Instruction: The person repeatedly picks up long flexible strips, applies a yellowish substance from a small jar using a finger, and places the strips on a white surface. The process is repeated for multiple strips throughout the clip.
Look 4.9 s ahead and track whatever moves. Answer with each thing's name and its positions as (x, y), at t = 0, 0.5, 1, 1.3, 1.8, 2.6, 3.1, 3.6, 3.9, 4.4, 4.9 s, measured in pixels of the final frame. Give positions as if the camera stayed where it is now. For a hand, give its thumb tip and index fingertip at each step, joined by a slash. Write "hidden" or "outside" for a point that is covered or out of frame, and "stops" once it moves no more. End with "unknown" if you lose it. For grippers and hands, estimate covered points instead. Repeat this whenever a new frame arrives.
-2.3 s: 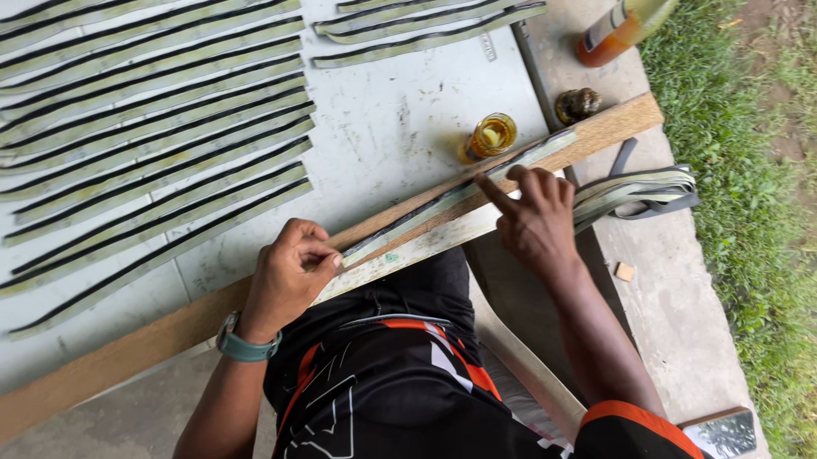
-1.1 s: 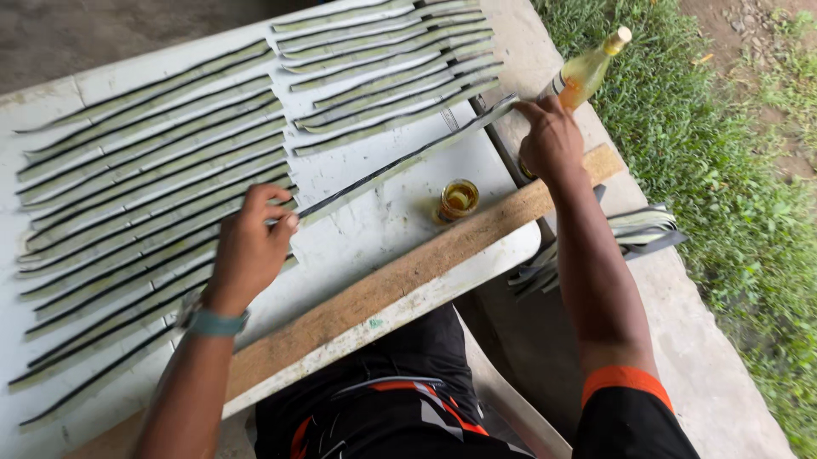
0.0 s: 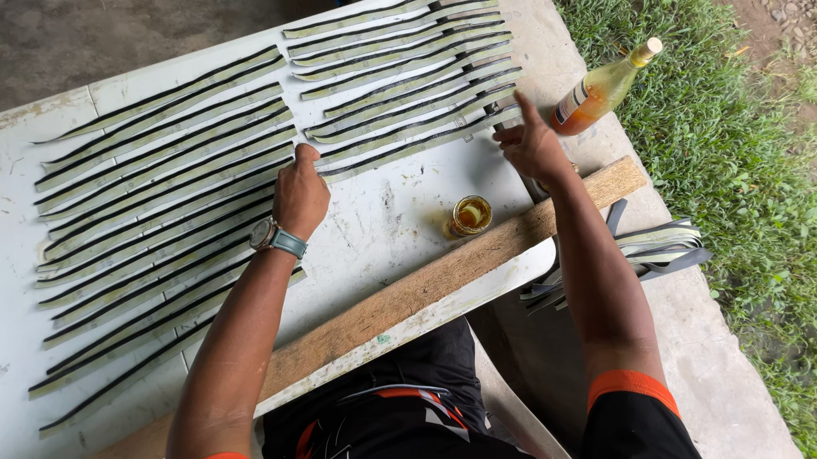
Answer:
pale green strip with black edge: hidden hidden hidden hidden hidden hidden (622, 253) (631, 251) (667, 259) (546, 332) (500, 299)
left hand: (314, 173)/(311, 152) (305, 186)/(308, 160) (314, 182)/(309, 161) (311, 181)/(305, 159) (298, 204)/(292, 198) (370, 279)/(370, 264) (451, 308)/(451, 290) (476, 309)/(473, 291) (493, 313)/(491, 294) (553, 315)/(544, 279) (449, 322)/(448, 310)
right hand: (507, 148)/(521, 91) (498, 153)/(502, 93) (514, 133)/(526, 83) (522, 128)/(543, 75) (538, 121)/(558, 70) (664, 237)/(692, 188) (673, 245)/(686, 185) (706, 247)/(711, 180) (740, 256)/(759, 173) (597, 334)/(587, 222) (579, 272)/(559, 214)

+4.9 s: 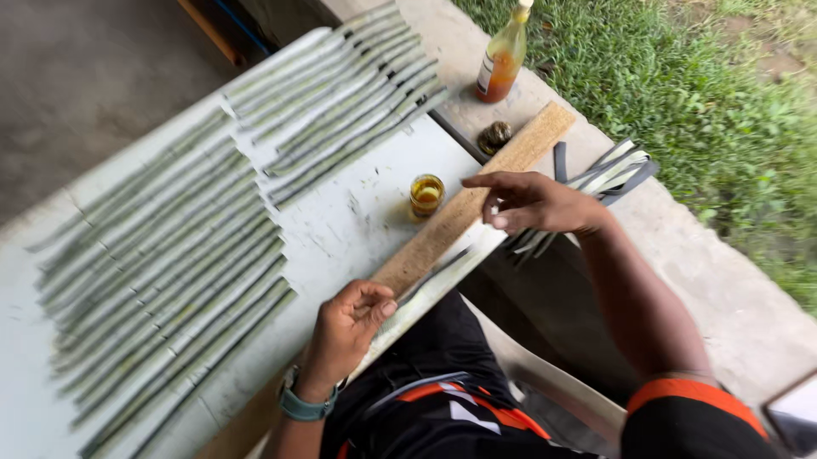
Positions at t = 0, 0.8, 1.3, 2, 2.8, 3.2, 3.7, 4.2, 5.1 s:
pale green strip with black edge: (437, 272) (432, 257) (428, 241) (416, 246) (432, 245) (432, 246) (428, 250) (430, 247) (423, 248)
left hand: (395, 305)/(393, 296) (352, 342)/(356, 327) (346, 326)/(345, 315) (352, 320)/(343, 307) (348, 322)/(341, 313) (344, 327)/(335, 316) stops
right hand: (497, 227)/(471, 183) (520, 183)/(504, 146) (530, 149)/(531, 99) (452, 222)/(430, 210) (543, 199)/(521, 154) (543, 202)/(520, 152) (531, 217)/(500, 170) (500, 246)/(466, 207) (511, 200)/(489, 173)

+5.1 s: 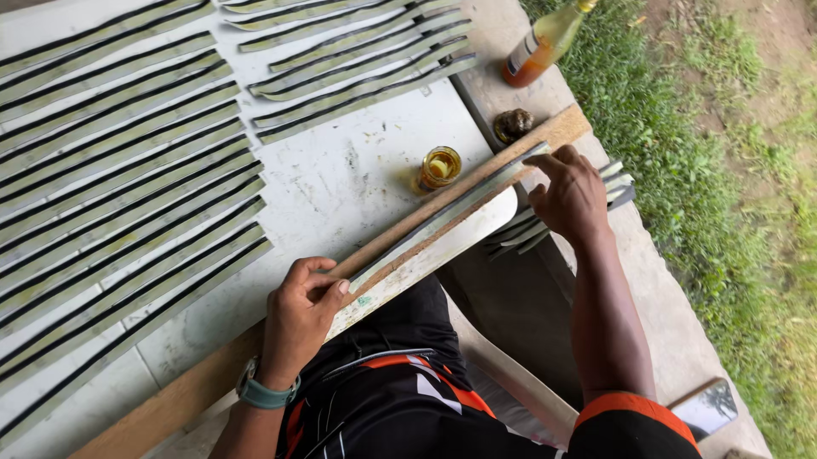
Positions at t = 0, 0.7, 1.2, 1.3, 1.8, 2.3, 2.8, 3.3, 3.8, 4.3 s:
left hand: (345, 281)/(332, 263) (342, 275)/(329, 257) (343, 279)/(324, 257) (343, 281)/(323, 258) (345, 280)/(322, 254) (343, 274)/(324, 251) (341, 273)/(323, 256) (344, 271)/(322, 257) (337, 277)/(319, 258) (328, 275)/(314, 259)
right hand: (539, 186)/(525, 154) (491, 184)/(450, 156) (474, 284)/(461, 206) (472, 278)/(458, 201) (439, 301)/(415, 226) (441, 226)/(439, 194) (469, 191)/(445, 162) (473, 191)/(442, 163) (500, 284)/(458, 199) (400, 319)/(356, 256)

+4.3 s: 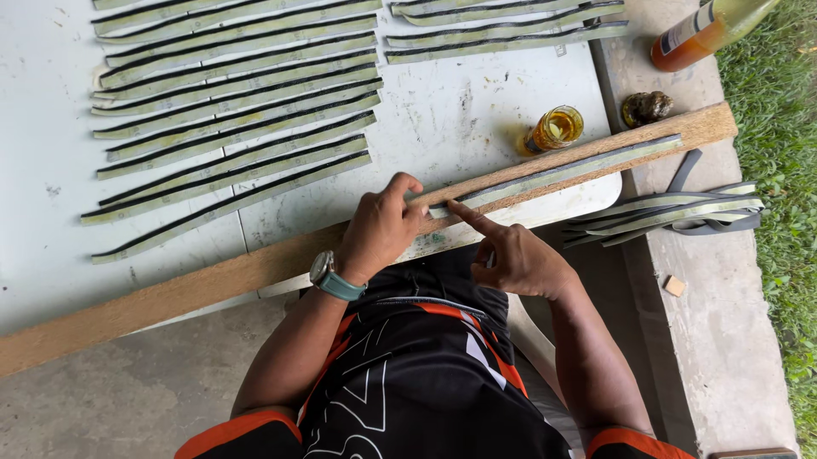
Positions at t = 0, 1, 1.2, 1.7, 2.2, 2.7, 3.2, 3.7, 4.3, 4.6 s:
pale green strip with black edge: (551, 173) (551, 174) (544, 178) (551, 182) (546, 181) (544, 187) (552, 187) (499, 81) (497, 82) (495, 88)
left hand: (421, 208)/(413, 189) (415, 200)/(408, 191) (428, 218)/(416, 202) (431, 225)/(428, 215) (428, 222)/(427, 217) (435, 225)/(429, 198) (443, 230)/(436, 212) (395, 83)/(391, 72) (387, 90)/(388, 79) (386, 88)/(387, 73)
right hand: (480, 268)/(454, 197) (452, 271)/(433, 213) (476, 277)/(461, 237) (537, 225)/(526, 183) (511, 245)/(509, 225) (668, 186)/(681, 158) (687, 184)/(695, 144) (632, 90)/(622, 69) (643, 82)/(649, 22) (599, 92)/(606, 23)

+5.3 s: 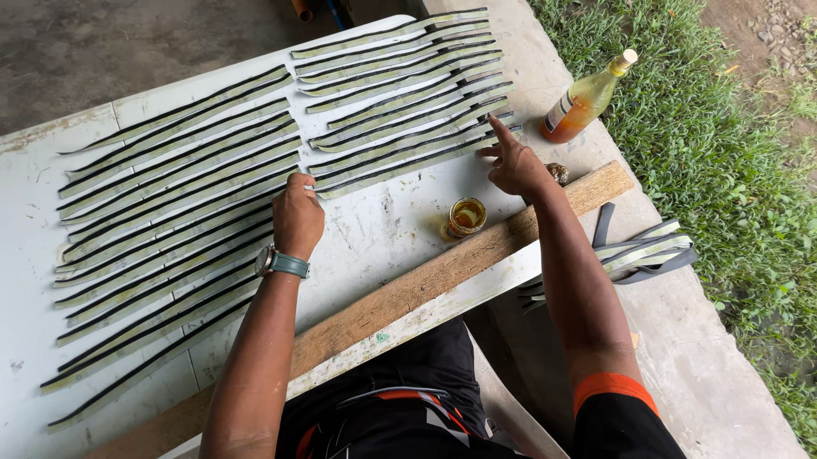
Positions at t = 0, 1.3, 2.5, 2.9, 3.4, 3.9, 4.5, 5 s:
pale green strip with black edge: hidden (609, 235) (480, 267) (465, 262) (459, 261) (454, 266) (467, 263) (465, 270)
left hand: (308, 193)/(309, 181) (475, 292)/(466, 276) (397, 325)/(393, 314) (373, 323)/(365, 312) (365, 331)/(364, 317) (368, 333)/(365, 319) (364, 339)/(362, 325) (364, 343)/(360, 329)
right hand: (497, 172)/(492, 112) (654, 238)/(667, 182) (580, 207)/(577, 166) (580, 193)/(600, 139) (510, 232)/(474, 215) (548, 245)/(509, 217) (592, 242)/(577, 193) (579, 253)/(558, 202)

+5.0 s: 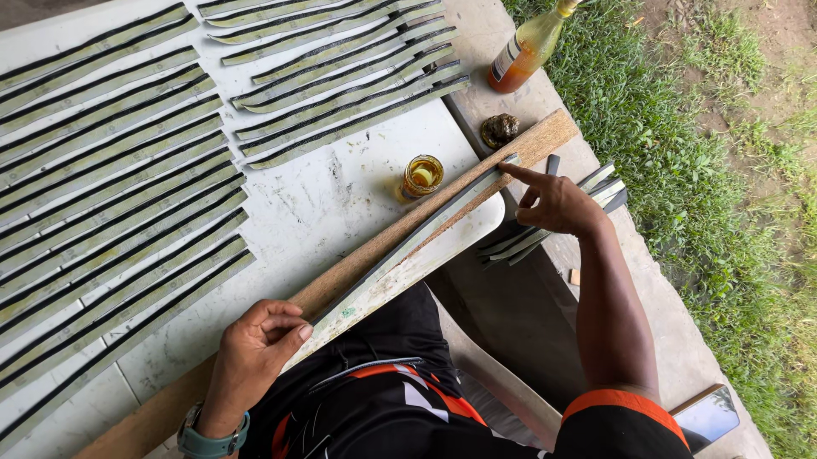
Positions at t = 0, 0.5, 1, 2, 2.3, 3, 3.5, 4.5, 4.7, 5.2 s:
pale green strip with black edge: (411, 241) (408, 236) (399, 239) (407, 238) (404, 242) (398, 244) (399, 243) (397, 236) (395, 235) (395, 246)
left hand: (307, 329)/(301, 314) (305, 322)/(303, 309) (302, 314)/(293, 305) (296, 315)/(284, 303) (296, 315)/(282, 302) (292, 311)/(280, 296) (301, 306)/(284, 290) (293, 299)/(272, 283) (293, 300)/(273, 283) (287, 297)/(268, 284)
right hand: (522, 215)/(501, 164) (471, 243)/(443, 202) (457, 197)/(422, 180) (462, 277)/(446, 199) (440, 294)/(419, 217) (391, 333)/(373, 255) (464, 199)/(436, 166) (399, 329)/(357, 255) (379, 334)/(340, 264) (343, 360)/(295, 313)

